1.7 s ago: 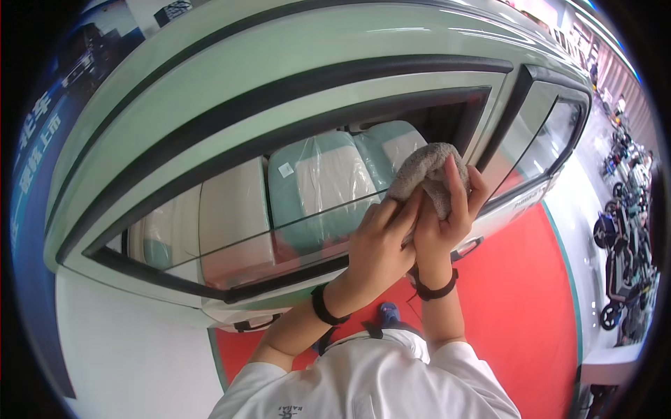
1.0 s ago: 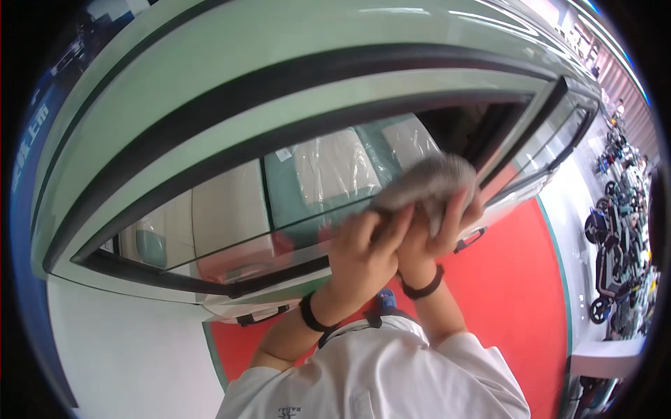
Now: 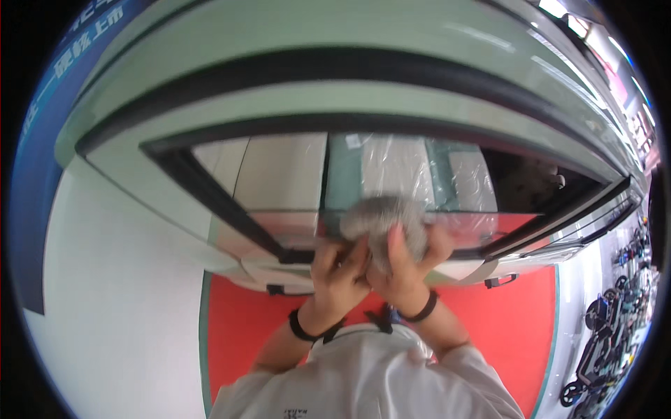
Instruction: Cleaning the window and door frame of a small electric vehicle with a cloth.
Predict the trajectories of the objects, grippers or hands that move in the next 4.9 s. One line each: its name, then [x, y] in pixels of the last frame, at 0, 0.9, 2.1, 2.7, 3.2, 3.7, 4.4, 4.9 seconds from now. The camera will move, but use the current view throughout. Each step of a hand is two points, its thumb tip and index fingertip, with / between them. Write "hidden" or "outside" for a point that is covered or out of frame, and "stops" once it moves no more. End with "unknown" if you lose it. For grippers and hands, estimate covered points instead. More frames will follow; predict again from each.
grey cleaning cloth: [384, 223] [290, 245] [311, 293] [314, 298] [320, 331] outside outside outside
pale green vehicle rear door: [372, 246] [372, 246] [372, 246] [412, 251] [402, 257] [388, 342] [441, 383] [439, 368]
left hand: [366, 259]/[369, 237] [317, 255]/[292, 241] [325, 322]/[306, 296] [311, 318]/[292, 290] [318, 352]/[296, 327] outside outside outside
right hand: [373, 246]/[385, 221] [285, 267]/[269, 251] [322, 294]/[306, 265] [319, 306]/[319, 278] [323, 336]/[324, 312] outside outside outside

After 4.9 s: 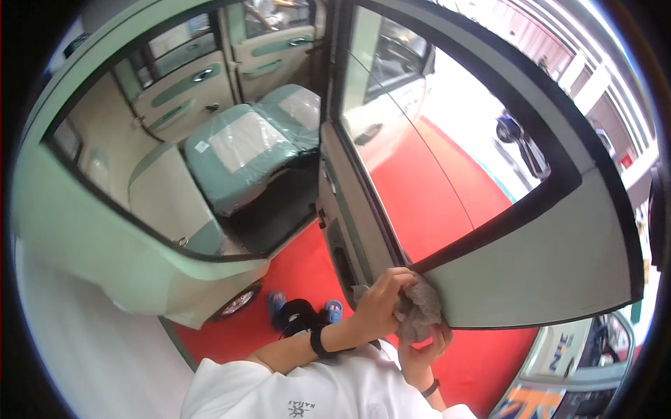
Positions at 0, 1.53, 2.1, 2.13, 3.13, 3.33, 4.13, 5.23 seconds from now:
grey cleaning cloth: [415, 308] [423, 194] [345, 75] [344, 74] [452, 259] [450, 261] [353, 68] [348, 131]
pale green vehicle rear door: [380, 215] [373, 189] stops
left hand: [410, 307]/[413, 279] [402, 193]/[418, 170] [352, 89]/[349, 78] [350, 88]/[347, 77] [437, 272]/[459, 238] [431, 264]/[458, 232] [355, 87]/[349, 66] [347, 141]/[346, 135]
right hand: [403, 329]/[429, 323] [391, 193]/[442, 198] [330, 93]/[343, 74] [330, 94]/[345, 74] [422, 289]/[465, 272] [421, 278]/[467, 268] [338, 86]/[356, 67] [340, 141]/[353, 130]

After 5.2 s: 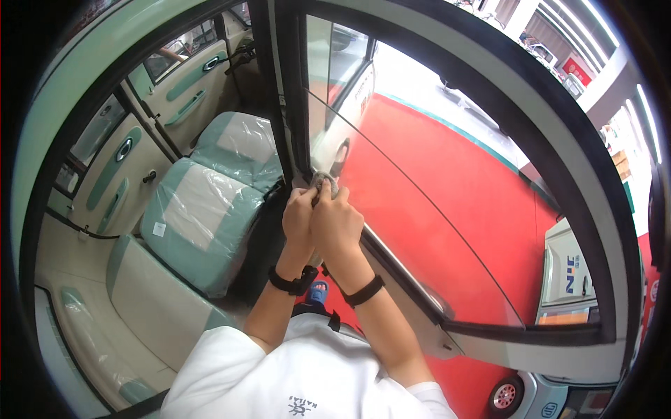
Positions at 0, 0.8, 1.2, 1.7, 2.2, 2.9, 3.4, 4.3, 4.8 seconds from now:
grey cleaning cloth: [324, 185] [432, 317] [430, 315] [352, 202] [326, 183] [463, 321] [453, 281] [311, 121] [434, 228]
left hand: [328, 199]/[321, 189] [432, 323]/[439, 306] [413, 314]/[441, 293] [350, 213]/[339, 186] [342, 188]/[313, 174] [455, 341]/[452, 301] [445, 318]/[450, 269] [316, 144]/[296, 106] [444, 248]/[419, 206]
right hand: [321, 205]/[330, 182] [436, 336]/[449, 318] [418, 332]/[447, 316] [333, 232]/[378, 209] [328, 226]/[339, 181] [441, 359]/[481, 328] [427, 319]/[474, 282] [301, 164]/[325, 119] [425, 285]/[461, 239]

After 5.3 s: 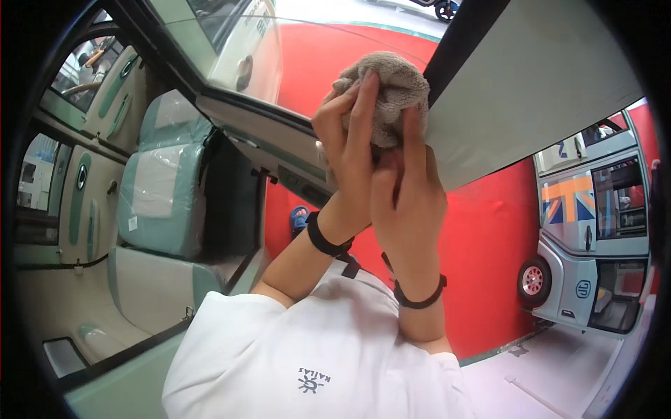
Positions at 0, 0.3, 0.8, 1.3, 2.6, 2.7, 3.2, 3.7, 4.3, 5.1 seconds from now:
grey cleaning cloth: [386, 96] [373, 134] [269, 56] [164, 40] [334, 162] [327, 162] [239, 128] [179, 81] [185, 92] [176, 25]
left hand: [400, 130]/[370, 78] [379, 158]/[359, 114] [277, 68]/[248, 40] [169, 42]/[154, 45] [350, 173]/[351, 149] [349, 169]/[352, 147] [258, 123]/[258, 106] [177, 84]/[169, 69] [192, 92]/[188, 79] [171, 39]/[159, 24]
right hand: [394, 159]/[409, 112] [367, 179]/[393, 140] [252, 111]/[292, 65] [162, 72]/[175, 31] [347, 178]/[348, 177] [347, 173]/[345, 180] [255, 127]/[261, 139] [177, 93]/[195, 89] [190, 92]/[204, 86] [167, 74]/[194, 33]

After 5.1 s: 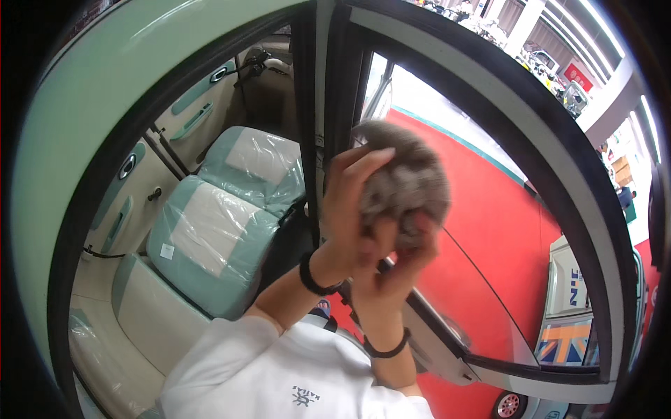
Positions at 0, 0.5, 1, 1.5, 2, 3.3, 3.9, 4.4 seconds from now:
grey cleaning cloth: [398, 183] [362, 217] [371, 227] [393, 259] [432, 297] [513, 385] [550, 381] [535, 385]
left hand: [391, 206]/[378, 160] [367, 229]/[351, 202] [385, 247]/[369, 219] [399, 275]/[385, 253] [441, 317]/[428, 288] [509, 397]/[521, 388] [551, 393]/[570, 386] [546, 391]/[565, 382]
right hand: [360, 240]/[413, 213] [349, 252]/[383, 234] [358, 266]/[390, 249] [377, 295]/[407, 286] [414, 326]/[448, 310] [496, 399]/[512, 385] [552, 394]/[554, 373] [549, 395]/[554, 376]

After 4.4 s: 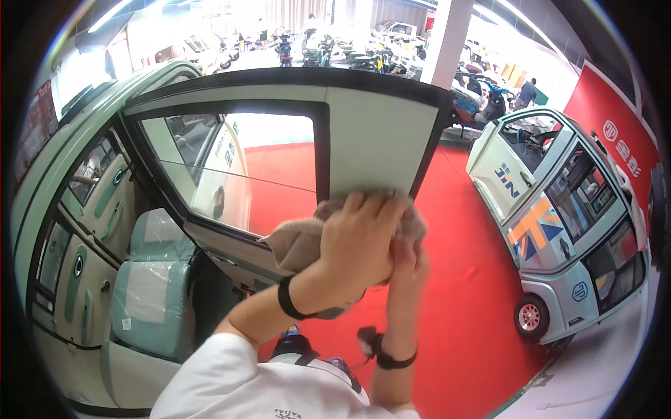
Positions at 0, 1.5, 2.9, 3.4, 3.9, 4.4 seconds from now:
grey cleaning cloth: [362, 228] [383, 264] [265, 418] [160, 415] [280, 339] [482, 294]
pale green vehicle rear door: [262, 241] [268, 248] [189, 351] [152, 317] [198, 271] hidden
left hand: [400, 230]/[405, 200] [404, 286]/[400, 256] outside [179, 416]/[153, 413] [278, 354]/[263, 331] [476, 296]/[483, 282]
right hand: [408, 230]/[407, 213] [402, 276]/[410, 256] [291, 414]/[265, 399] [179, 404]/[158, 386] [289, 355]/[290, 334] [474, 309]/[483, 296]

